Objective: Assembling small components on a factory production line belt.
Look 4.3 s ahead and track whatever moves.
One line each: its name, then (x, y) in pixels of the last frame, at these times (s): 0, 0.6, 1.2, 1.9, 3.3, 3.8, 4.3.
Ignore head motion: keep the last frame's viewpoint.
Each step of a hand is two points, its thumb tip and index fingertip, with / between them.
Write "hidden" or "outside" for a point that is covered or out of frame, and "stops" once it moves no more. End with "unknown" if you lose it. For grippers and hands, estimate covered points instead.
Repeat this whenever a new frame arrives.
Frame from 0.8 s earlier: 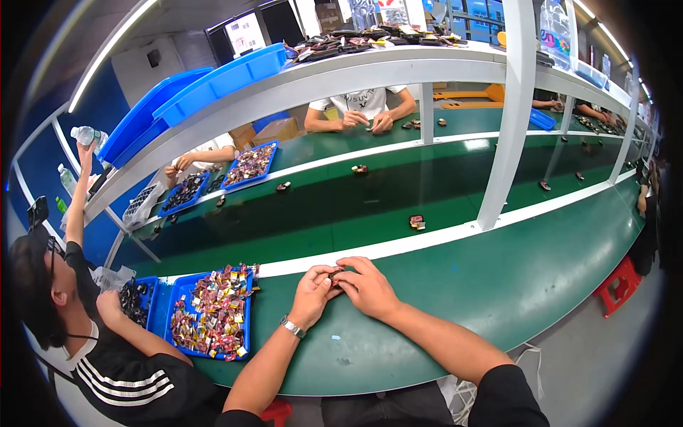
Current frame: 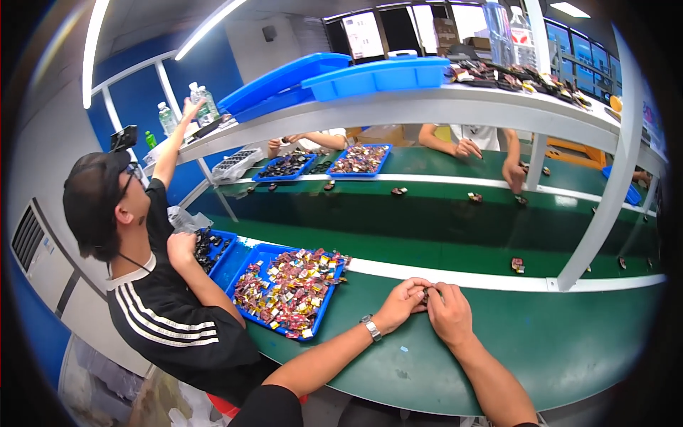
small black component with yellow and white label: (426, 296) (406, 297) (403, 294) (408, 296) (486, 253) stops
right hand: (432, 299)/(432, 290) (429, 300)/(428, 294) (426, 300)/(427, 295) (426, 298)/(429, 288) (535, 263)/(543, 247) (497, 272)/(506, 251) (497, 272)/(505, 251)

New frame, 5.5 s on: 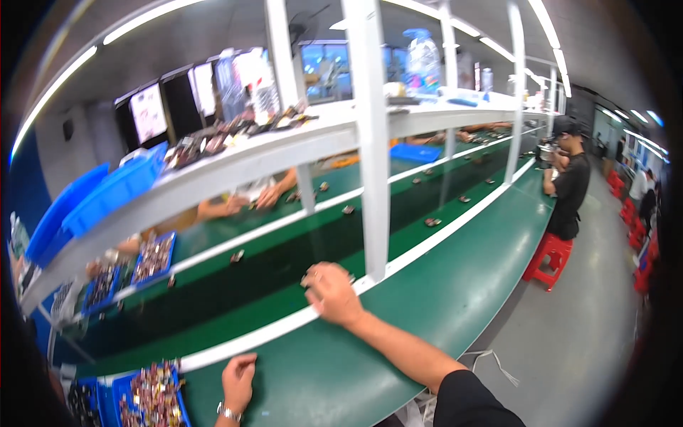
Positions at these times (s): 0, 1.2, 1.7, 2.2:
large water bottle with blue cap: (423, 64) (447, 68) (341, 286) (251, 348)
left hand: (251, 366)/(253, 359) (264, 372)/(265, 369) (257, 365)/(258, 358) (274, 381)/(225, 334)
right hand: (312, 292)/(311, 281) (437, 88)/(460, 86) (345, 335)/(354, 291) (277, 317)/(271, 289)

